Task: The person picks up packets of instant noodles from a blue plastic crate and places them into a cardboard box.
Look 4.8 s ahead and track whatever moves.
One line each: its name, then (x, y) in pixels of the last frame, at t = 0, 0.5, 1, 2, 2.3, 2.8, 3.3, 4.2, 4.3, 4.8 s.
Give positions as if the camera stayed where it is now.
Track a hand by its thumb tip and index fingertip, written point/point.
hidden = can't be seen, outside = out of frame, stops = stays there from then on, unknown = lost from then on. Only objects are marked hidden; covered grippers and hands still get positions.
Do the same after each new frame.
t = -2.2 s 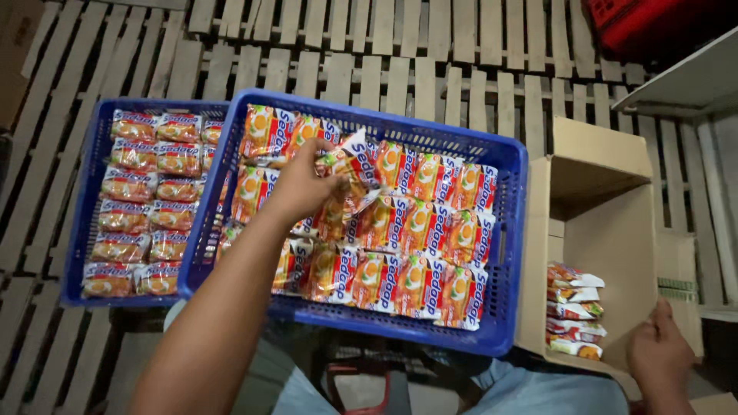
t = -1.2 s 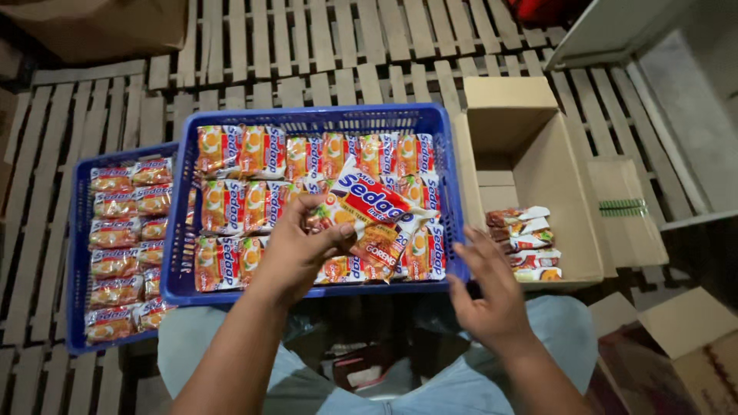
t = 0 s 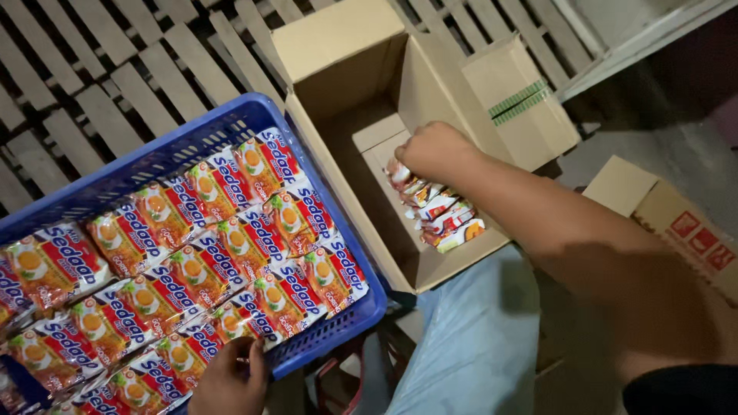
Mie Sedaap instant noodle packet: (55, 265) (55, 265) (55, 265) (55, 265) (55, 265) (55, 265) (60, 260) (98, 325) (110, 342) (208, 330)
left hand: (259, 341)/(256, 345) (255, 342)/(256, 338) (255, 345)/(259, 345) (260, 346)/(254, 338) (264, 355)/(256, 356) (124, 345)/(129, 332) (41, 290)/outside (54, 392)/(38, 344) (67, 410)/(56, 360) (184, 414)/(141, 342)
right hand: (424, 158)/(412, 154) (431, 168)/(426, 171) (431, 173)/(405, 161) (477, 195)/(497, 183) (479, 193)/(503, 181) (494, 181)/(518, 168) (511, 172)/(517, 161) (481, 189)/(509, 181) (480, 193)/(507, 181) (447, 228)/(452, 189)

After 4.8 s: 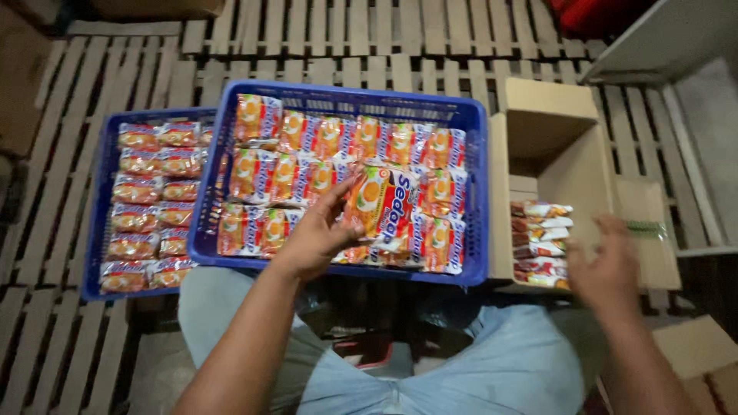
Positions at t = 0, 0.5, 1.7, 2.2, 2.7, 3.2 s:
Mie Sedaap instant noodle packet: (384, 204) (454, 244) (539, 189) (521, 204) (523, 200) (529, 198)
left hand: (364, 230)/(356, 181) (454, 263)/(448, 232) (385, 265)/(385, 265) (385, 265)/(384, 266) (389, 264)/(383, 267) (381, 263)/(384, 261)
right hand: (573, 244)/(593, 220) (470, 295)/(465, 268) (558, 196)/(556, 187) (544, 205)/(528, 199) (549, 217)/(526, 203) (542, 203)/(532, 184)

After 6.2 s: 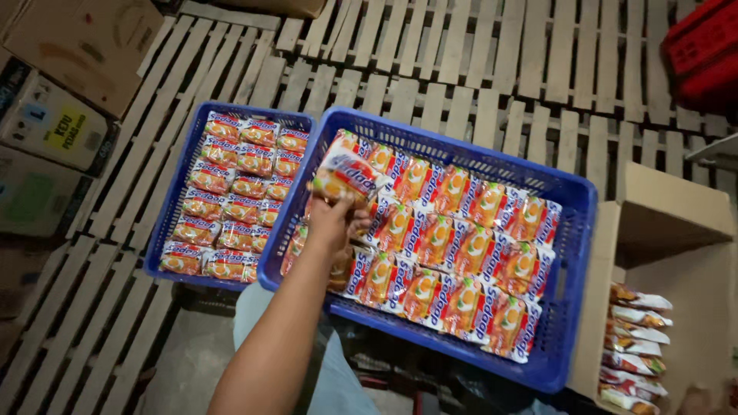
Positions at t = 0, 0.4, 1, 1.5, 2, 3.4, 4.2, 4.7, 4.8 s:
Mie Sedaap instant noodle packet: (347, 175) (423, 240) (485, 304) (495, 346) (528, 356) (601, 273) (625, 274) (638, 277) (638, 277)
left hand: (351, 197)/(335, 192) (390, 244)/(430, 253) (473, 320)/(451, 260) (473, 348)/(454, 311) (509, 331)/(503, 305) (483, 333)/(471, 315) (488, 333)/(476, 320) (492, 334)/(482, 326) (494, 336)/(479, 333)
right hand: (707, 372)/(735, 363) (696, 387)/(735, 375) (545, 384)/(560, 346) (563, 368)/(546, 371) (545, 409)/(551, 382) (635, 288)/(621, 287) (672, 310)/(651, 264) (695, 376)/outside (695, 379)/(735, 370)

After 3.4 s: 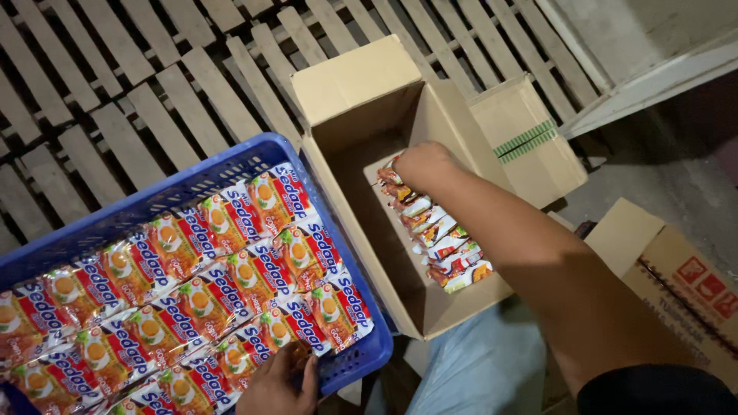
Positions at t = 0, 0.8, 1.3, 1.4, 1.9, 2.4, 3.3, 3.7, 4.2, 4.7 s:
Mie Sedaap instant noodle packet: (278, 196) (278, 196) (278, 196) (278, 196) (278, 196) (278, 196) (278, 196) (286, 193) (172, 293) (223, 391)
left hand: (314, 356)/(299, 342) (314, 356)/(304, 345) (309, 364)/(306, 353) (310, 366)/(304, 369) (302, 392)/(300, 380) (237, 334)/(243, 325) (279, 213)/(265, 180) (276, 213)/(277, 199) (112, 324)/(132, 297) outside
right hand: (414, 173)/(409, 176) (434, 186)/(396, 155) (477, 238)/(494, 203) (480, 239)/(499, 206) (487, 240)/(508, 206) (488, 238)/(511, 203) (487, 243)/(508, 207) (485, 242)/(507, 206) (484, 246)/(506, 207) (462, 285)/(469, 244)

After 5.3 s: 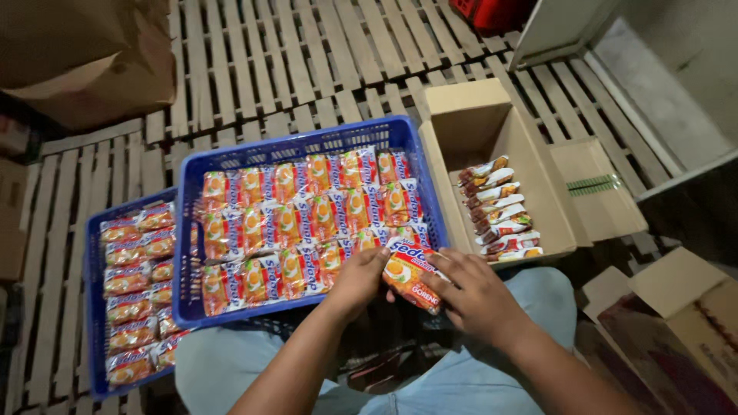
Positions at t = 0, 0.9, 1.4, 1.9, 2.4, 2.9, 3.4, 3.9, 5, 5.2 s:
Mie Sedaap instant noodle packet: (415, 274) (475, 159) (469, 176) (468, 178) (480, 156) stops
Mie Sedaap instant noodle packet: (401, 202) (401, 202) (401, 202) (401, 202) (401, 202) (401, 202) (401, 202) (401, 202) (377, 209) (366, 219)
left hand: (386, 252)/(397, 258) (399, 263)/(387, 266) (399, 263)/(392, 266) (398, 261)/(390, 264) (399, 259)/(389, 266) (400, 260)/(391, 265) (401, 264)/(393, 269) (395, 201)/(396, 199) (355, 202)/(349, 198) (339, 218)/(344, 208)
right hand: (443, 301)/(420, 277) (503, 167)/(493, 153) (479, 167)/(471, 165) (481, 169)/(475, 170) (484, 173)/(477, 154) (544, 219)/(562, 200) (538, 213)/(567, 199) stops

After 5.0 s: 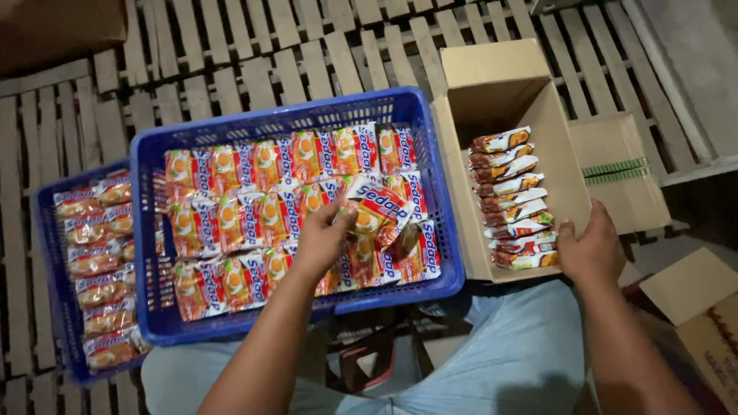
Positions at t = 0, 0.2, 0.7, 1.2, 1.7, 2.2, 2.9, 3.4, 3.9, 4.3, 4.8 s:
Mie Sedaap instant noodle packet: (378, 211) (365, 227) (395, 261) (468, 280) (560, 146) (499, 118) (491, 118) (502, 116) (502, 116) (495, 117) (501, 115)
left hand: (353, 208)/(344, 195) (333, 230)/(338, 213) (356, 255)/(367, 245) (397, 265)/(396, 252) (397, 275)/(386, 277) (384, 280)/(377, 283) stops
right hand: (567, 221)/(596, 202) (564, 221)/(596, 201) (443, 303)/(433, 267) (516, 301)/(485, 279) (596, 179)/(587, 137) (509, 127)/(507, 108) (519, 135)/(504, 120) (484, 203)/(504, 170) (492, 165)/(499, 149) (517, 137)/(492, 117) (517, 153)/(504, 143)

